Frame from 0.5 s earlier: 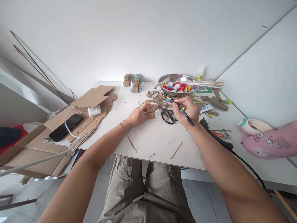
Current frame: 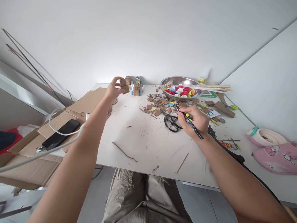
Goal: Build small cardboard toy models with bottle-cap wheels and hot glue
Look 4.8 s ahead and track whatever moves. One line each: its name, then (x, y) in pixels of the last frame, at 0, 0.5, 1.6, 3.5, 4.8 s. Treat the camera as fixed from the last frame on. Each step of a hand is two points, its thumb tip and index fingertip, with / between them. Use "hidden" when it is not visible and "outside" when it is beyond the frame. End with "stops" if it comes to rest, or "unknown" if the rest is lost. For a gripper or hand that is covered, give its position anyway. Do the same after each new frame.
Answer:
black marker pen: (191, 123) (192, 126) (189, 127) hidden (222, 120)
notched cardboard sheet: (88, 102) (88, 102) (88, 102) hidden (178, 87)
right hand: (176, 112)/(175, 112) (178, 113)/(175, 115) (176, 115)/(171, 118) (171, 129)/(169, 127) (186, 104)/(184, 101)

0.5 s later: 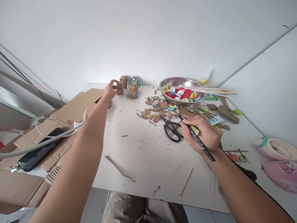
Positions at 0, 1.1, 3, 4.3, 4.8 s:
black marker pen: (198, 139) (195, 141) hidden (235, 134) (201, 125)
notched cardboard sheet: (83, 107) (83, 107) hidden (183, 94) (146, 135)
right hand: (181, 122)/(177, 124) (178, 124)/(173, 128) (171, 136)/(169, 135) (191, 114)/(188, 109) (169, 125)/(169, 122)

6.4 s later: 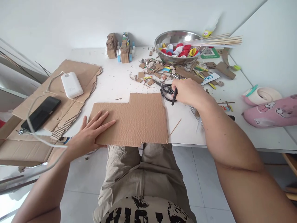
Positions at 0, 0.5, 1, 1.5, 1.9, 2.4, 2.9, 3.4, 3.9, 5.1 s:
black marker pen: (175, 95) (189, 93) (184, 99) (183, 103) (188, 103) (175, 108) (142, 121) (159, 116) (156, 113) (165, 114)
notched cardboard sheet: (130, 122) (138, 123) (144, 128) (143, 130) (143, 127) (152, 125) (154, 125) (153, 126) stops
clear plastic ruler: (195, 113) (195, 113) (186, 104) (178, 97) (172, 91) (147, 104) (125, 113) (131, 112) (130, 109) (135, 109)
left hand: (105, 141)/(113, 120) (100, 135)/(113, 123) (111, 135)/(125, 127) (106, 138)/(122, 129) (107, 137)/(123, 127) (121, 138)/(134, 124) (129, 144)/(137, 127) (127, 135)/(130, 121) (128, 129)/(128, 111) (131, 129)/(131, 110)
right hand: (167, 95)/(170, 93) (180, 93)/(185, 90) (181, 97)/(178, 94) (183, 99)/(176, 101) (185, 99)/(181, 97) (162, 103)/(165, 103) (137, 114)/(135, 121) (150, 114)/(154, 117) (147, 112)/(149, 113) (153, 112)/(157, 114)

